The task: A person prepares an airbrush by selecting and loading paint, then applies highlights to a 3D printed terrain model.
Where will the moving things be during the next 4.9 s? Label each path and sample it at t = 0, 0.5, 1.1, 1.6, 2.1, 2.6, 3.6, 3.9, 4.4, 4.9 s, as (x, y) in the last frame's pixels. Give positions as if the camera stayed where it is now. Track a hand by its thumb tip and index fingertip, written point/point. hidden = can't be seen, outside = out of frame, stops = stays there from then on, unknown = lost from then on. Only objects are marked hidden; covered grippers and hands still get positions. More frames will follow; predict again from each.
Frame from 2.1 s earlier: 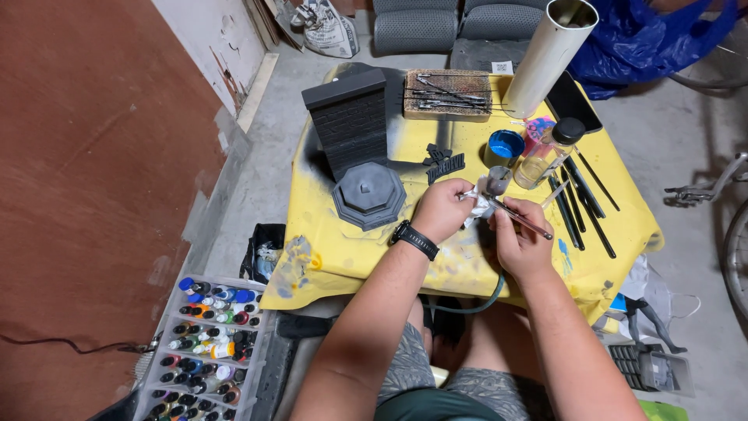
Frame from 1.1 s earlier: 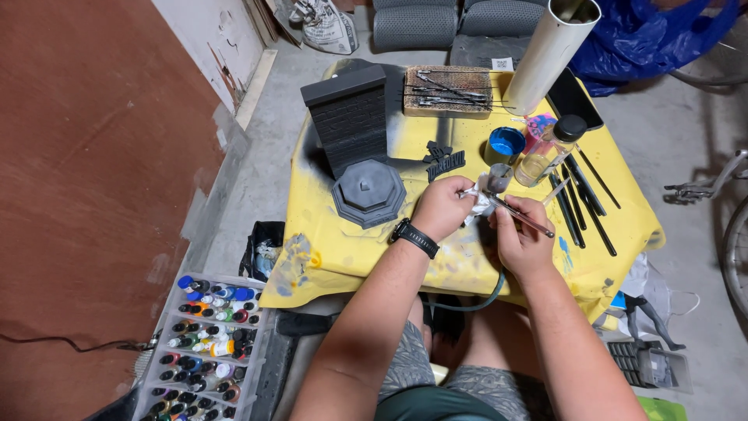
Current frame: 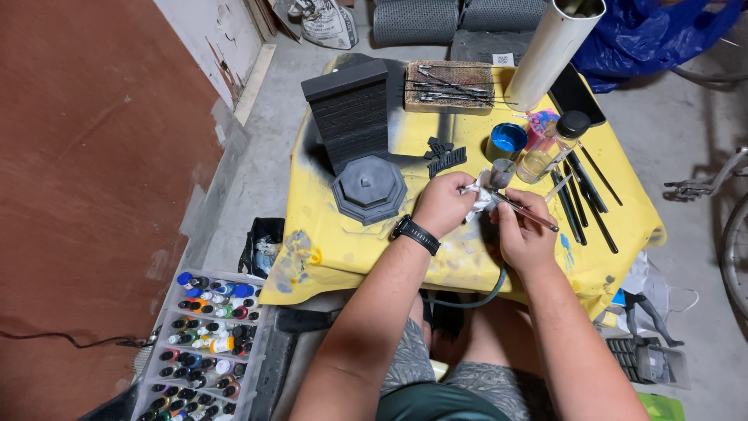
airbrush with red handle and paint cup: (508, 201) (509, 201) (510, 201) (510, 201) (510, 201) (518, 221) (522, 230) (510, 227) (504, 230) (508, 253)
crumpled white tissue: (480, 195) (481, 195) (481, 195) (481, 196) (481, 196) (473, 175) (463, 178) (463, 206) (467, 208) (500, 206)
left hand: (474, 198)/(479, 190) (474, 196)/(479, 189) (474, 198)/(479, 190) (474, 197)/(479, 190) (474, 196)/(479, 189) (463, 186)/(468, 177) (451, 186)/(454, 170) (447, 208)/(450, 203) (451, 213)/(460, 208) (487, 203)/(494, 187)
right hand: (504, 203)/(507, 192) (503, 204)/(508, 195) (503, 204)/(508, 196) (503, 203)/(508, 195) (502, 203)/(508, 195) (504, 225)/(494, 222) (513, 232)/(502, 233) (503, 234)/(491, 230) (497, 234)/(482, 230) (501, 255)/(485, 265)

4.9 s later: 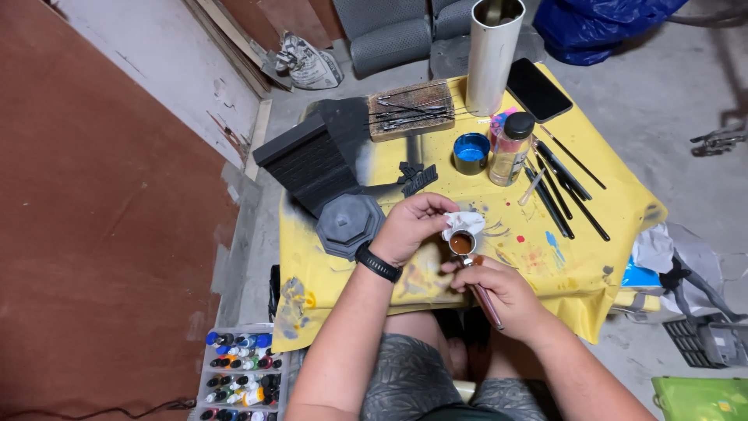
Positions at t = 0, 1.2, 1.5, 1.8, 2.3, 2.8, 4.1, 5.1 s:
airbrush with red handle and paint cup: (471, 271) (445, 258) (452, 263) (453, 269) (443, 260) (439, 255) (417, 264) (442, 252)
crumpled white tissue: (465, 222) (441, 231) (449, 235) (446, 241) (474, 220) (492, 220) (471, 250) (432, 228)
left hand: (452, 221)/(455, 204) (431, 246)/(431, 234) (439, 248)/(440, 236) (440, 245)/(444, 236) (431, 248)/(432, 234) (423, 242)/(423, 228) (420, 248)/(422, 240) (430, 238)/(430, 227)
right hand: (464, 275)/(453, 287) (493, 276)/(471, 260) (471, 269)/(460, 263) (439, 279)/(440, 278) (464, 248)/(471, 257) (494, 220)/(512, 223) (483, 238)/(470, 231) (434, 240)/(434, 236)

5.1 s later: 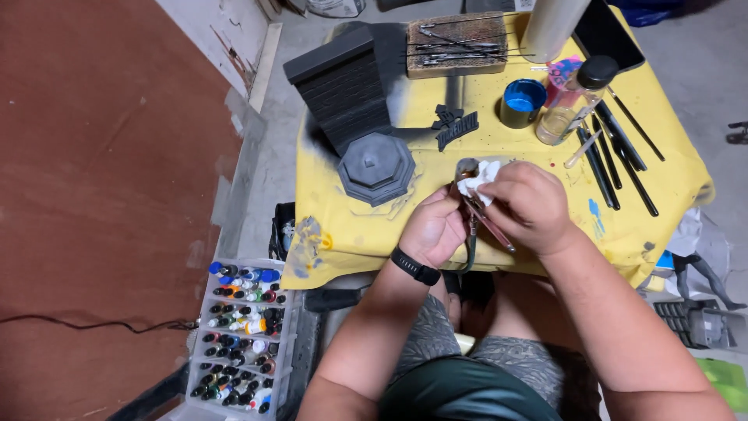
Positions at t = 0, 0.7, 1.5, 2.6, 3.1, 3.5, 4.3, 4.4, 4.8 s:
airbrush with red handle and paint cup: (476, 208) (475, 204) (470, 204) (465, 203) (461, 207) (460, 211) (460, 212) (458, 210) (468, 204)
crumpled white tissue: (480, 180) (482, 174) (489, 171) (520, 156) (532, 183) (528, 183) stops
left hand: (465, 192)/(467, 180) (458, 187)/(460, 185) (459, 186)/(459, 185) (454, 186)/(456, 186) (450, 191)/(451, 188) (450, 192)/(451, 189) (451, 193)/(452, 189) (450, 193)/(450, 188) (459, 191)/(456, 188)
right hand: (480, 193)/(481, 188) (480, 184)/(481, 185) (490, 187)/(483, 182) (528, 173)/(526, 166) (546, 206)/(536, 195) (523, 222)/(515, 198) (564, 231)/(563, 192) (595, 211)/(591, 179) (542, 219)/(543, 195)

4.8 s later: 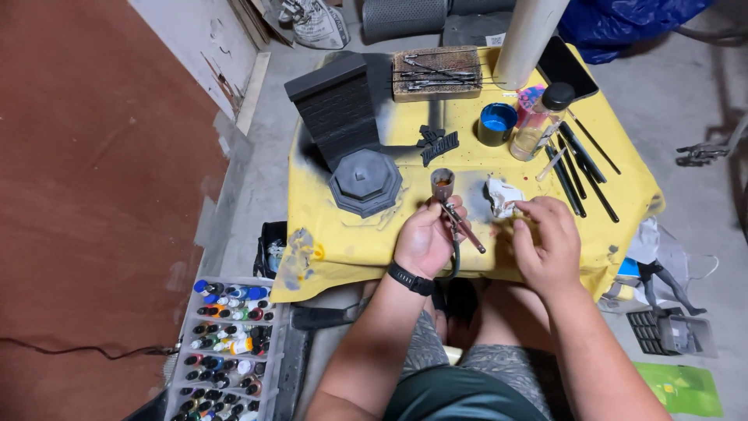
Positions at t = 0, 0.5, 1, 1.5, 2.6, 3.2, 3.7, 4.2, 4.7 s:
airbrush with red handle and paint cup: (452, 213) (488, 232) (561, 236) (584, 239) (555, 225) (527, 227) (518, 255) (562, 222) (567, 220)
crumpled white tissue: (504, 196) (504, 196) (502, 195) (507, 189) (498, 193) (488, 199) (464, 196) (482, 159) (472, 150)
left hand: (443, 202)/(441, 199) (472, 210)/(476, 209) (494, 209)/(498, 192) (501, 192)/(504, 182) (490, 199)/(502, 191) (471, 211)/(484, 204) (451, 210)/(458, 201) (473, 178)/(485, 161) (391, 200)/(379, 226)
right hand: (519, 224)/(519, 202) (481, 239)/(482, 221) (556, 251)/(551, 248) (575, 249)/(582, 246) (547, 233)/(556, 227) (517, 232)/(512, 231) (508, 251)/(502, 249) (551, 221)/(569, 211) (558, 218)/(571, 206)

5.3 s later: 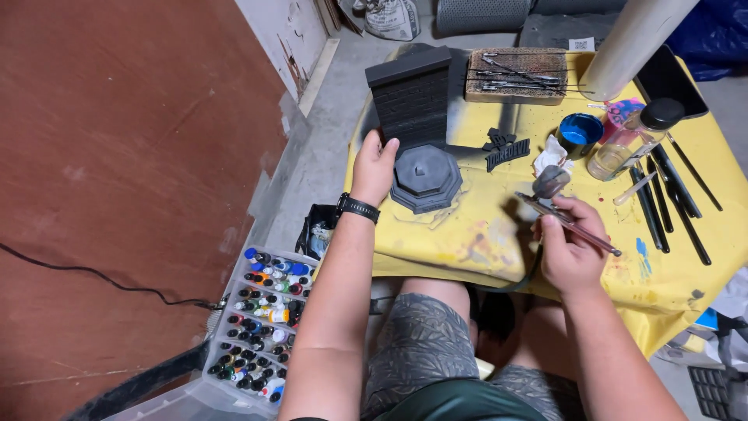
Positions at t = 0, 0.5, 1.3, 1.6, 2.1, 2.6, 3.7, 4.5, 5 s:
airbrush with red handle and paint cup: (559, 218) (552, 219) (586, 205) (582, 227) (611, 253) (610, 256) (608, 256) (610, 257) (594, 256)
dark terrain model with brick wall and octagonal base: (416, 136) (415, 145) (412, 163) (419, 164) (436, 187) (436, 181) (438, 178) (441, 183) (427, 188)
left hand: (394, 140)/(390, 127) (390, 154)/(395, 145) (386, 174)/(391, 169) (391, 166)/(398, 158) (421, 169)/(418, 164) (411, 154)/(422, 146) (367, 161)/(381, 126) (381, 129)/(393, 117) (391, 176)/(367, 154)
right hand: (550, 214)/(557, 201) (541, 215)/(548, 202) (569, 201)/(584, 185) (569, 222)/(583, 207) (598, 248)/(615, 234) (600, 253)/(615, 238) (597, 252)/(609, 239) (601, 255)/(613, 242) (581, 252)/(591, 237)

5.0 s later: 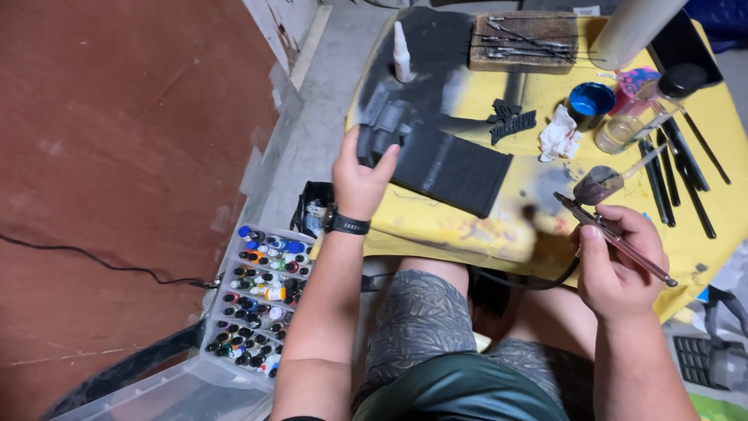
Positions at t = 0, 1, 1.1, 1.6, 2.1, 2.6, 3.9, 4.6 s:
airbrush with red handle and paint cup: (603, 230) (571, 243) (572, 243) (582, 209) (575, 199) (571, 193) (565, 199) (547, 227)
left hand: (392, 148)/(366, 125) (384, 160)/(366, 145) (381, 157)/(364, 142) (404, 155)/(375, 123) (402, 163)/(377, 133) stops
right hand: (590, 226)/(601, 210) (561, 239)/(570, 226) (563, 241)/(573, 227) (574, 205)/(583, 189) (573, 193)/(580, 177) (567, 187)/(575, 172) (558, 194)/(570, 183) (540, 222)/(551, 211)

